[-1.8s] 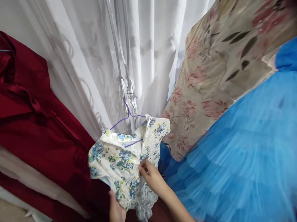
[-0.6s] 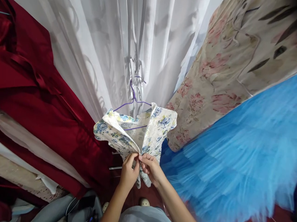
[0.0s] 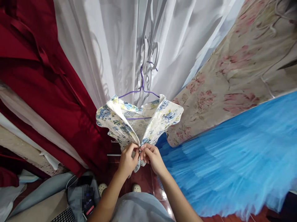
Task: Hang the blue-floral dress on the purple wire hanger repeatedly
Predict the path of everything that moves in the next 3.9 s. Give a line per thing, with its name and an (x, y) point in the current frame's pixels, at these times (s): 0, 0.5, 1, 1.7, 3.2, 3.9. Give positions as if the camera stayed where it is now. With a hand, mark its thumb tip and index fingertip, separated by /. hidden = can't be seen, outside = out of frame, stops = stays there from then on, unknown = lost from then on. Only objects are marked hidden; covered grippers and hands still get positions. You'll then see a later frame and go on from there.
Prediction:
white dress with blue floral print: (139, 131) (140, 130) (138, 126) (135, 120) (144, 137) (137, 125)
purple wire hanger: (142, 97) (142, 97) (142, 97) (142, 97) (135, 96) (139, 93)
left hand: (137, 151)/(139, 152) (139, 153)/(140, 154) (138, 152)/(139, 154) (92, 92)/(97, 96) (115, 128)/(114, 123) (98, 101)/(102, 103)
right hand: (141, 146)/(141, 152) (143, 151)/(141, 155) (148, 102)/(145, 106) (137, 122)/(139, 128) (161, 103)/(154, 96) (161, 103)/(155, 97)

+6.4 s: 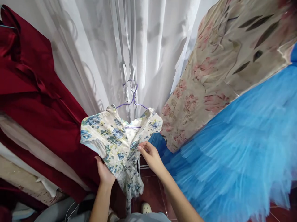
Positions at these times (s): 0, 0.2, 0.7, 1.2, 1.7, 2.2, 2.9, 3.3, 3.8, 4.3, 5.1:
white dress with blue floral print: (122, 147) (131, 140) (135, 139) (134, 136) (134, 142) (136, 134) (156, 167) (163, 161) (136, 145) (132, 129) (147, 151)
purple wire hanger: (131, 110) (134, 107) (134, 107) (134, 107) (134, 107) (134, 107) (134, 107) (134, 107) (124, 107) (128, 105) (145, 110)
left hand: (104, 153)/(113, 147) (123, 157)/(119, 150) (134, 159)/(129, 154) (143, 157)/(143, 158) (137, 114)/(138, 112) (92, 118)/(95, 121) (153, 140)/(153, 142) (148, 156)/(150, 159) (116, 148)/(111, 152) (92, 110)/(97, 109) (131, 107)/(129, 109)
right hand: (139, 147)/(139, 148) (135, 149)/(136, 152) (142, 155)/(144, 159) (141, 112)/(141, 117) (139, 112)/(141, 117) (142, 134)/(145, 138) (150, 153)/(152, 154) (169, 134)/(167, 135) (149, 115)/(143, 108) (150, 112)/(144, 108) (191, 134)/(178, 145)

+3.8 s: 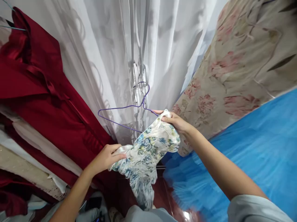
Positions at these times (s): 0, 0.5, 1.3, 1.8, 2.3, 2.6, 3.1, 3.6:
white dress with blue floral print: (146, 151) (142, 134) (161, 161) (147, 156) (137, 153) (130, 145) (128, 145) (142, 145)
purple wire hanger: (137, 112) (140, 109) (162, 116) (149, 115) (141, 114) (138, 114) stops
left hand: (125, 153)/(119, 157) (100, 113)/(105, 112) (142, 111)/(139, 113) unknown
right hand: (161, 119)/(153, 111) (163, 116)/(155, 110) (215, 144)/(197, 155) (193, 176)/(180, 183) (150, 156)/(151, 160) (139, 151)/(142, 154) (141, 154)/(143, 158) (147, 166)/(149, 170)

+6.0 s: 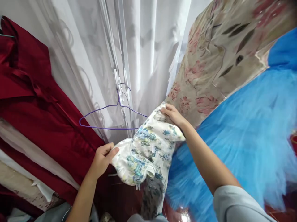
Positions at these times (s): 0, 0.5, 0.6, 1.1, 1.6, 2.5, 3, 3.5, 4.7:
white dress with blue floral print: (148, 151) (128, 144) (122, 140) (129, 138) (132, 142) (121, 140) (90, 178) (136, 157) (120, 143)
purple wire hanger: (118, 113) (115, 112) (116, 109) (121, 108) (119, 108) (109, 105) (96, 148) (141, 113) (125, 110)
left hand: (117, 148)/(111, 157) (83, 138)/(88, 138) (77, 121)/(83, 119) (90, 112)/(93, 112) unknown
right hand: (159, 110)/(161, 112) (143, 116)/(136, 111) (141, 115)/(135, 111) (142, 116)/(137, 113) (144, 116)/(138, 114) (139, 118)/(141, 123) (131, 145)/(129, 141) (176, 128)/(173, 130) (129, 150)/(130, 155)

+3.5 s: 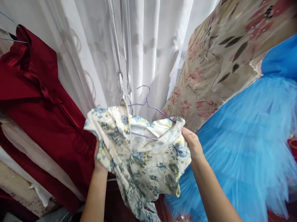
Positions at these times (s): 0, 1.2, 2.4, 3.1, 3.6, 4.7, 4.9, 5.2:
white dress with blue floral print: (139, 157) (122, 144) (130, 139) (130, 141) (124, 143) (136, 155) (130, 154) (125, 141)
purple wire hanger: (145, 115) (129, 111) (129, 111) (129, 111) (129, 111) (120, 116) (123, 115) (120, 113)
left hand: (107, 138)/(122, 139) (105, 157)/(102, 154) (122, 152)/(123, 149) (123, 116)/(124, 119) (89, 135)/(92, 137) (117, 158)/(117, 153) (100, 152)/(103, 150) (86, 127)/(92, 126)
right hand: (177, 129)/(175, 132) (131, 151)/(132, 156) (135, 121)/(136, 124) (129, 129)/(132, 134) (133, 147)/(138, 152) (144, 117)/(141, 118) (145, 119)/(138, 115) (145, 120)/(139, 115)

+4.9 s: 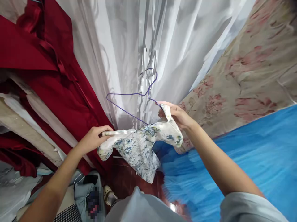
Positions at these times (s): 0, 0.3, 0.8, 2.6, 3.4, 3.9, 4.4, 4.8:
white dress with blue floral print: (142, 145) (138, 131) (133, 132) (128, 133) (139, 131) (139, 130) (138, 124) (149, 135)
purple wire hanger: (142, 102) (139, 99) (143, 97) (140, 96) stops
left hand: (111, 136)/(114, 135) (99, 109)/(105, 109) (118, 96)/(120, 89) (120, 149)/(121, 144) (140, 153)/(138, 158) (137, 136)/(139, 130) (109, 91)/(111, 92) (115, 124)/(116, 126)
right hand: (166, 111)/(157, 105) (165, 112)/(158, 105) (167, 115)/(165, 116) (132, 143)/(134, 151) (144, 129)/(145, 136) (144, 103)/(143, 107) (140, 120)/(142, 124) (146, 133)/(146, 136)

